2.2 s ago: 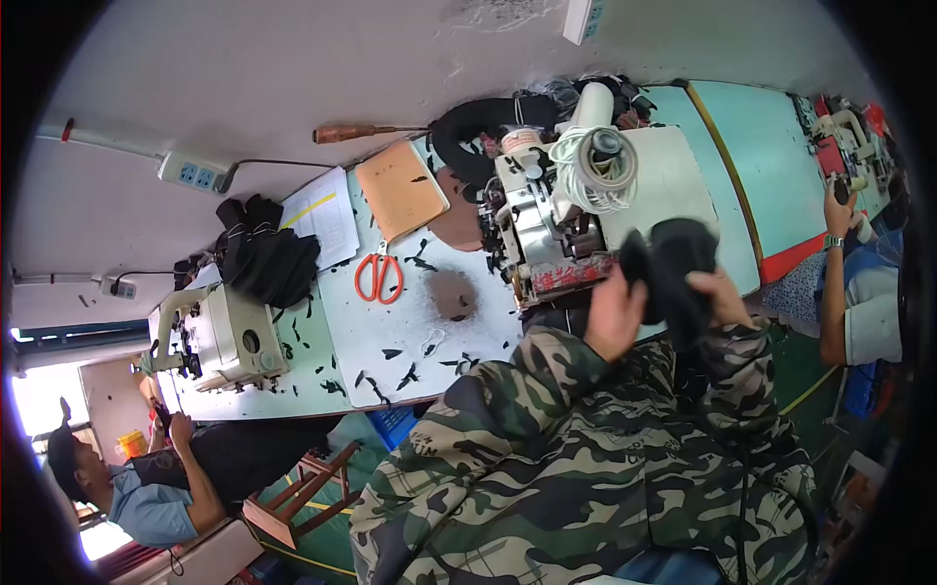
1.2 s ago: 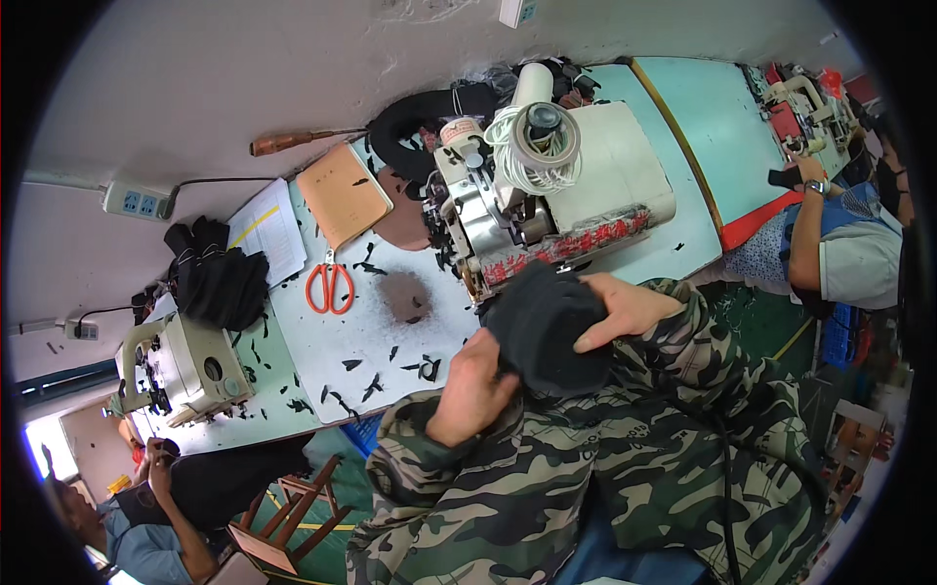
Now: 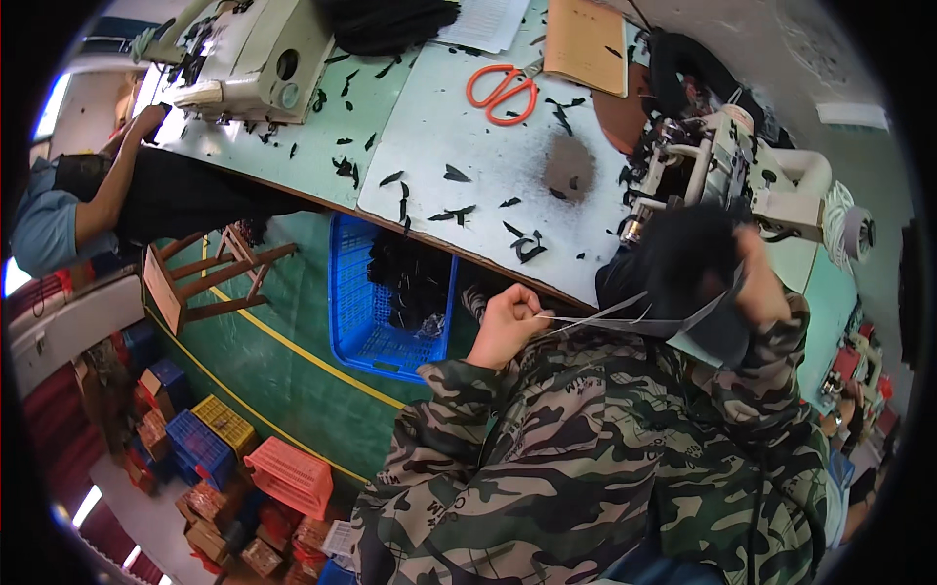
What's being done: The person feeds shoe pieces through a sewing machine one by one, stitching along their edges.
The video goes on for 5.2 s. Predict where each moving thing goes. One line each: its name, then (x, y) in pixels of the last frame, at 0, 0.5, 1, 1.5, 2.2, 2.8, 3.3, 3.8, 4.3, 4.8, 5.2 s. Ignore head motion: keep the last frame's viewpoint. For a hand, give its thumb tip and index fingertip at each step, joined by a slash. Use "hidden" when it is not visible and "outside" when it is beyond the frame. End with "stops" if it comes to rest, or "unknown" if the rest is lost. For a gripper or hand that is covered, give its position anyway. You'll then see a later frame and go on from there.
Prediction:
stack of black shoe pieces: (694, 278) (602, 266) hidden hidden hidden hidden hidden hidden hidden hidden hidden
bundle of black shoe pieces: hidden hidden (671, 285) (741, 294) (795, 331) stops
white elastic band: (630, 314) (621, 294) hidden hidden hidden hidden hidden hidden hidden hidden hidden
white elastic band: (666, 295) (666, 295) (666, 295) (651, 281) (628, 201) stops
black shoe piece: hidden hidden hidden hidden hidden (713, 263) (698, 265) (698, 241) (793, 284) stops
black shoe piece: hidden hidden hidden hidden hidden hidden hidden hidden hidden (671, 245) (673, 273)
left hand: (554, 314)/(539, 309) (587, 319)/(544, 271) (587, 305)/(579, 301) (604, 270)/(597, 273) (636, 286)/(645, 273) (686, 211)/(688, 201) (672, 204)/(660, 207) (673, 202)/(655, 202) (612, 279)/(612, 266) (691, 207)/(681, 194) (680, 227)/(663, 244)
right hand: (683, 286)/(665, 240) (617, 281)/(612, 235) (665, 313)/(679, 280) (661, 328)/(664, 292) (647, 315)/(663, 287) (723, 259)/(724, 243) (690, 266)/(696, 245) (681, 278)/(682, 253) (752, 291)/(757, 287) (699, 264)/(706, 244) (698, 287)/(705, 264)

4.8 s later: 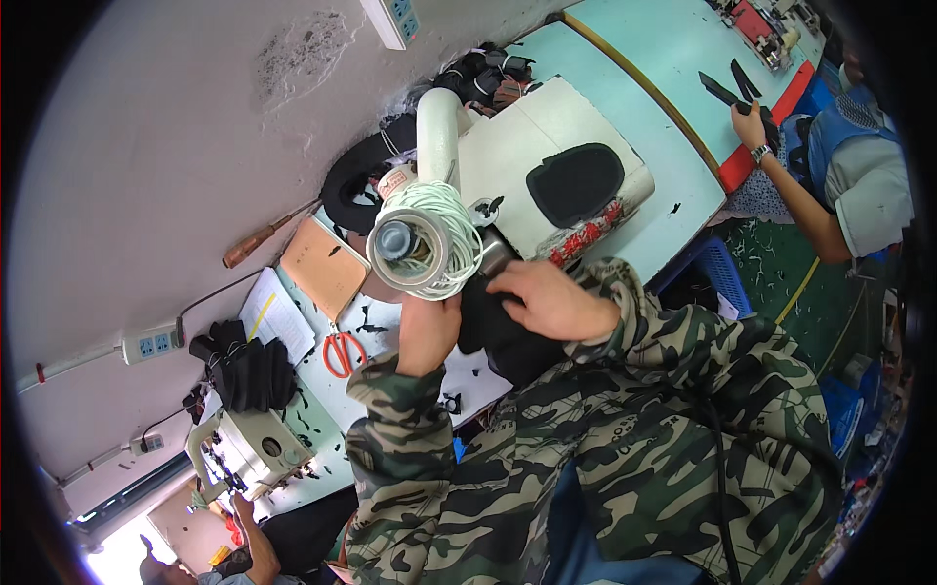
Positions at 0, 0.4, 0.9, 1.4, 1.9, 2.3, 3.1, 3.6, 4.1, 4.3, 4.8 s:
black shoe piece: (490, 312) (512, 325) (507, 338) (578, 185) (581, 184) (581, 184) (581, 184) (581, 184) hidden hidden hidden
black shoe piece: hidden hidden hidden hidden (528, 346) (488, 311) (504, 323) (532, 262) (582, 184) stops
black shoe piece: hidden hidden hidden hidden hidden hidden hidden hidden (527, 341) (496, 316) (504, 326)
left hand: (461, 282)/(451, 279) (467, 314)/(482, 325) (480, 309)/(476, 315) (514, 344)/(501, 338) (511, 349)/(506, 348) (456, 280)/(455, 288) (480, 294)/(481, 310) (492, 313)/(484, 315) (503, 340)/(495, 339) (460, 293)/(452, 300) (454, 314)/(469, 328)
right hand: (510, 304)/(496, 288) (528, 317)/(513, 297) (523, 325)/(511, 303) (605, 210)/(598, 175) (546, 341)/(538, 332) (510, 299)/(495, 285) (522, 321)/(508, 303) (564, 259)/(554, 225) (543, 326)/(530, 319) (514, 300)/(502, 288) (520, 315)/(504, 296)

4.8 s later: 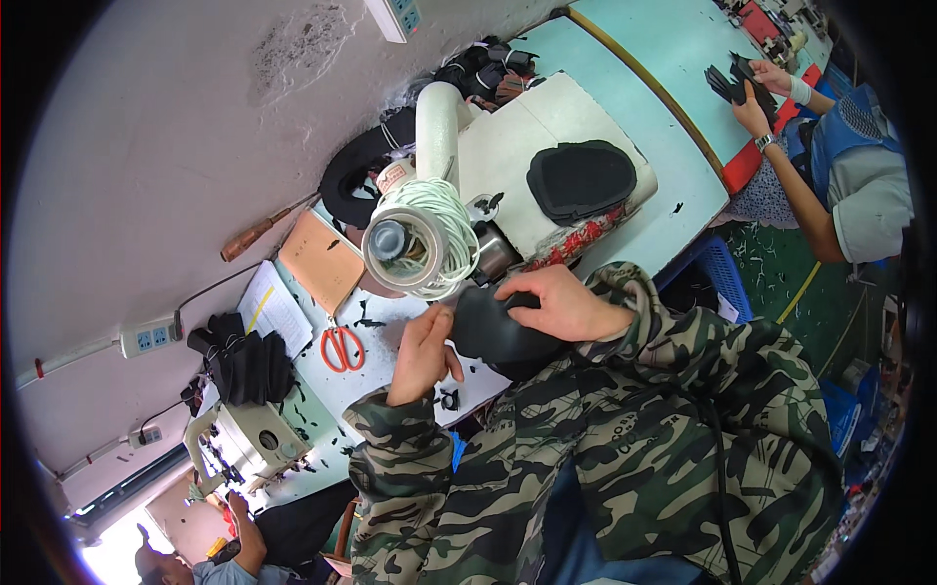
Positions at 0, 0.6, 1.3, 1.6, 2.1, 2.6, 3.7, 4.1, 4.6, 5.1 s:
black shoe piece: (501, 325) (478, 335) (582, 182) (582, 182) (582, 182) (582, 182) hidden hidden hidden hidden
black shoe piece: hidden hidden hidden (522, 338) (509, 288) (506, 314) (583, 180) stops
black shoe piece: hidden hidden hidden hidden hidden hidden (519, 348) (486, 315) (504, 322) (498, 334)
left hand: (451, 312)/(465, 327) (454, 302)/(460, 306) (504, 354)/(499, 349) (493, 333)/(490, 331) (458, 287)/(457, 293) (463, 279)/(468, 296) (499, 354)/(498, 345) (450, 294)/(448, 298) (459, 308)/(475, 317) (469, 303)/(470, 318)
right hand: (517, 313)/(501, 295) (509, 323)/(501, 301) (553, 286)/(548, 275) (545, 327)/(530, 324) (531, 279)/(514, 270) (516, 306)/(506, 287) (541, 337)/(532, 328) (505, 308)/(494, 291) (522, 315)/(504, 297) (519, 318)/(507, 298)

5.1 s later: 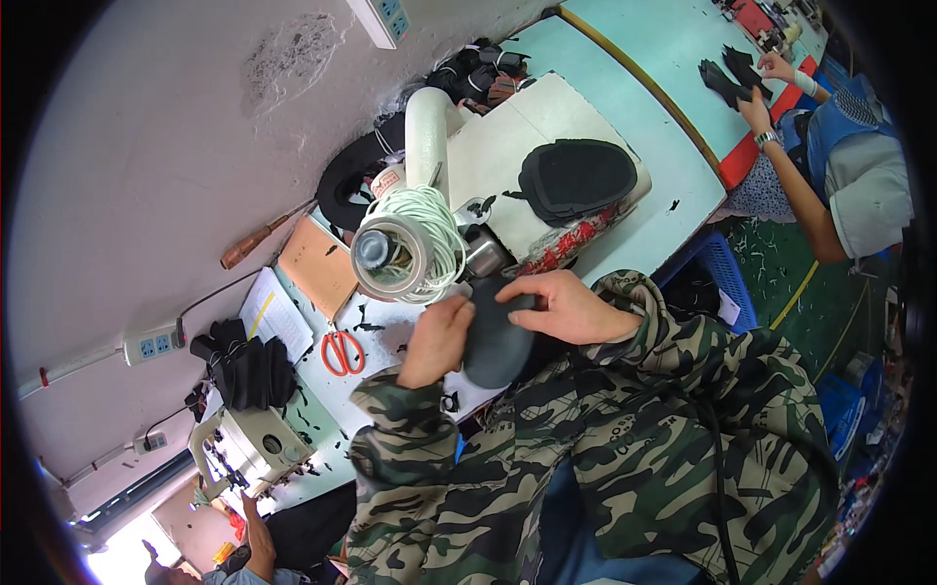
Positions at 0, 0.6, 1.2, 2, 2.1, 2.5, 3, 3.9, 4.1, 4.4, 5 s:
black shoe piece: (496, 335) (584, 154) (580, 180) (580, 180) (580, 180) (580, 180) hidden hidden hidden hidden hidden
black shoe piece: hidden hidden (491, 325) (488, 328) (494, 323) (468, 336) (585, 143) (580, 182) stops
black shoe piece: hidden hidden hidden hidden hidden hidden hidden (512, 287) (496, 332) (503, 314) (513, 273)
left hand: (467, 304)/(468, 319) (511, 352)/(498, 347) (463, 311)/(462, 304) (446, 303)/(454, 321) (453, 285)/(460, 305) (447, 299)/(450, 305) (511, 352)/(495, 350) (455, 293)/(457, 298) (454, 320)/(467, 330) (456, 283)/(466, 297) (486, 320)/(475, 317)
right hand: (517, 320)/(504, 299) (592, 205)/(581, 180) (519, 314)/(501, 304) (502, 320)/(485, 301) (504, 312)/(489, 293) (504, 320)/(493, 298) (585, 204)/(574, 189) (528, 283)/(509, 268) (516, 321)/(498, 302) (514, 313)/(501, 295) (547, 262)/(532, 228)

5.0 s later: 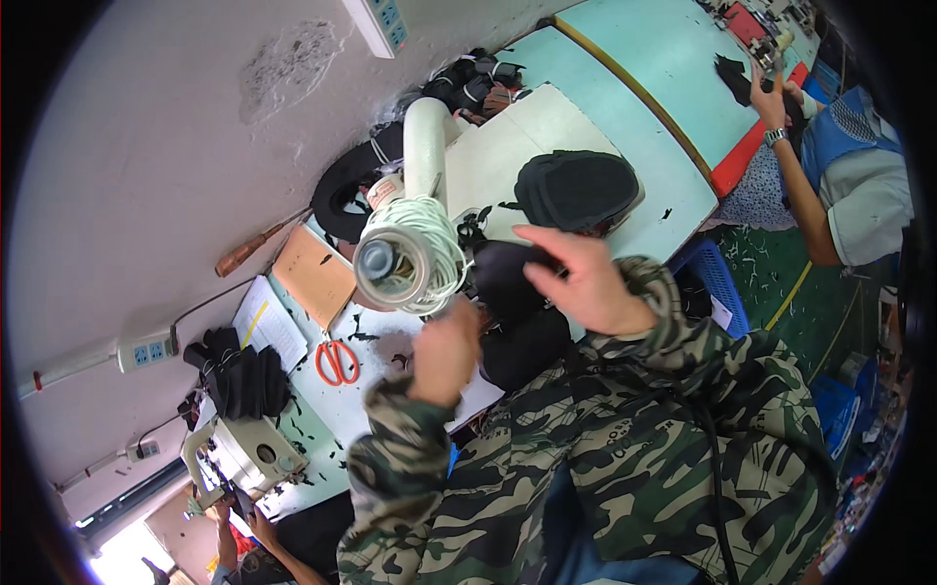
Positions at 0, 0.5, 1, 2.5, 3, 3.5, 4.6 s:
black shoe piece: (512, 278) (586, 190) (586, 190) (586, 190) hidden hidden hidden
black shoe piece: hidden (526, 353) (476, 326) (524, 260) (583, 191) stops
black shoe piece: hidden hidden hidden hidden (522, 349) (478, 320) (462, 340)
left hand: (484, 325)/(473, 321) (507, 350)/(498, 340) (448, 299)/(446, 302) (481, 320)/(472, 318) (504, 355)/(497, 346) (444, 283)/(438, 284) (444, 301)/(449, 307)
right hand: (548, 267)/(534, 233) (542, 335)/(531, 330) (508, 320)/(490, 302) (561, 263)/(547, 236) (541, 344)/(531, 336) (496, 291)/(486, 285) (503, 327)/(496, 306)

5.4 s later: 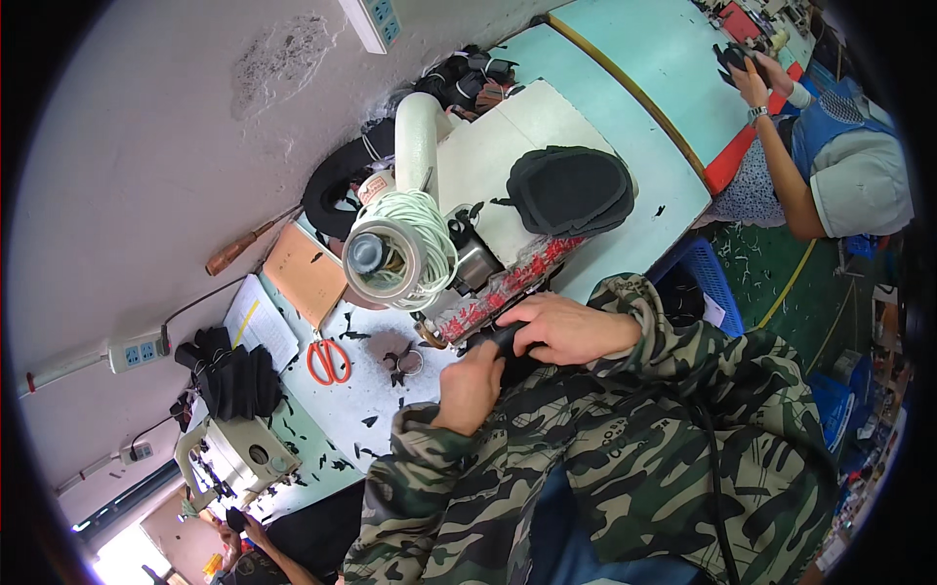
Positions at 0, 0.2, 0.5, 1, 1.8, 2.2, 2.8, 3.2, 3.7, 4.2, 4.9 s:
black shoe piece: (509, 351) (483, 330) (492, 299) (481, 331) (491, 309) (573, 189) (573, 189) (573, 189) (573, 189) (573, 189) hidden
black shoe piece: hidden hidden hidden hidden hidden hidden (469, 322) (494, 317) (489, 331) (493, 302) (579, 188)
left hand: (496, 359)/(486, 355) (452, 315)/(450, 316) (439, 286)/(433, 282) (441, 296)/(449, 309) (454, 293)/(448, 289) (499, 362)/(488, 357) (435, 292)/(435, 302) (451, 319)/(467, 329) (458, 300)/(460, 310) (453, 290)/(446, 291) (463, 320)/(460, 325)
right hand: (527, 339)/(518, 335) (511, 314)/(497, 303) (504, 283)/(489, 271) (495, 318)/(482, 298) (514, 308)/(498, 264) (561, 266)/(553, 250) (491, 312)/(477, 296) (515, 314)/(495, 296) (505, 324)/(493, 305) (513, 298)/(499, 252) (519, 320)/(508, 311)

